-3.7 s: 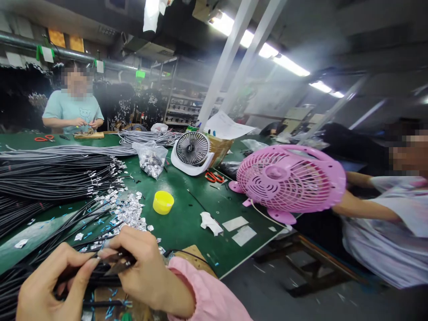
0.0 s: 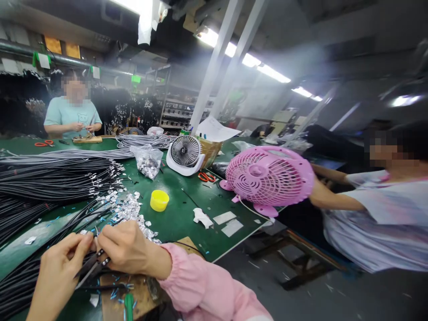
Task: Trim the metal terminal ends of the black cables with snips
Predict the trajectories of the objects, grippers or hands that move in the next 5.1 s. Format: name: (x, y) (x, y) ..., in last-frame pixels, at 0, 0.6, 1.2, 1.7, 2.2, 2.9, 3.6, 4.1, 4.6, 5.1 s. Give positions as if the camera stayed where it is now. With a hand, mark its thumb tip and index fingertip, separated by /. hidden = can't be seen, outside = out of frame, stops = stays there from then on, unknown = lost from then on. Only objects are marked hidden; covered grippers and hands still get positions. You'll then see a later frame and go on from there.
metal snips: (96, 266) (155, 189) (128, 230) (126, 238) (123, 252) (119, 254) (121, 260) (130, 238) (122, 247) (125, 242)
black cable: (76, 250) (69, 244) (84, 244) (83, 246) (83, 253) stops
left hand: (102, 236)/(93, 252) (94, 234)/(86, 260) (100, 242)/(93, 246) (97, 239)/(96, 244) (97, 239)/(100, 244) (100, 243)/(104, 254) (96, 242)/(98, 254) (99, 241)/(98, 248) (99, 243)/(98, 252) (101, 243)/(101, 254)
right hand: (91, 248)/(101, 251) (122, 195)/(137, 209) (104, 230)/(102, 228) (99, 247)/(104, 241) (103, 245)/(118, 258) (101, 262)/(106, 254) (103, 252)/(104, 247) (111, 240)/(113, 248) (106, 252)/(108, 245) (107, 246)/(108, 243)

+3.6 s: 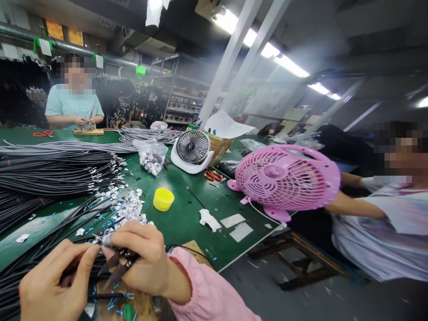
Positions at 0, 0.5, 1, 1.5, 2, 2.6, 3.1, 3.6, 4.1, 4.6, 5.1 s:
metal snips: (119, 267) (129, 240) (121, 249) (123, 244) (121, 252) (122, 246) (116, 249) (117, 241) (143, 193) (135, 205) (126, 226)
black cable: (79, 259) (75, 260) (78, 261) (77, 259) (80, 261) (80, 257) (81, 257) (83, 255) (66, 228) (94, 212) (80, 232)
left hand: (91, 246)/(93, 258) (93, 246)/(93, 252) (93, 248)/(93, 256) (97, 248)/(96, 259) (100, 248)/(100, 257) (104, 247)/(99, 251) (100, 249)/(97, 248) (103, 241)/(100, 248) (81, 218)/(74, 220) (101, 210)/(96, 202) (100, 230)/(97, 221)
right hand: (98, 257)/(100, 251) (108, 242)/(110, 251) (102, 254)/(105, 246) (104, 248)/(105, 245) (105, 249)/(105, 249) (108, 251)/(108, 249) (105, 255)/(114, 258) (109, 248)/(108, 247) (128, 188)/(124, 209) (118, 200)/(116, 201) (105, 224)/(103, 227)

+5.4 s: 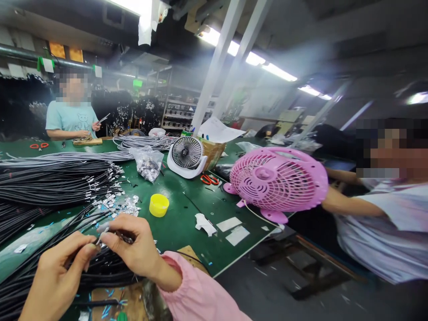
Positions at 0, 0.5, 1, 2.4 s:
left hand: (103, 239)/(101, 252) (108, 242)/(99, 262) (85, 238)/(84, 258) (92, 251)/(97, 250)
right hand: (92, 237)/(99, 246) (106, 238)/(115, 251) (97, 238)/(93, 247) (99, 244)/(121, 248)

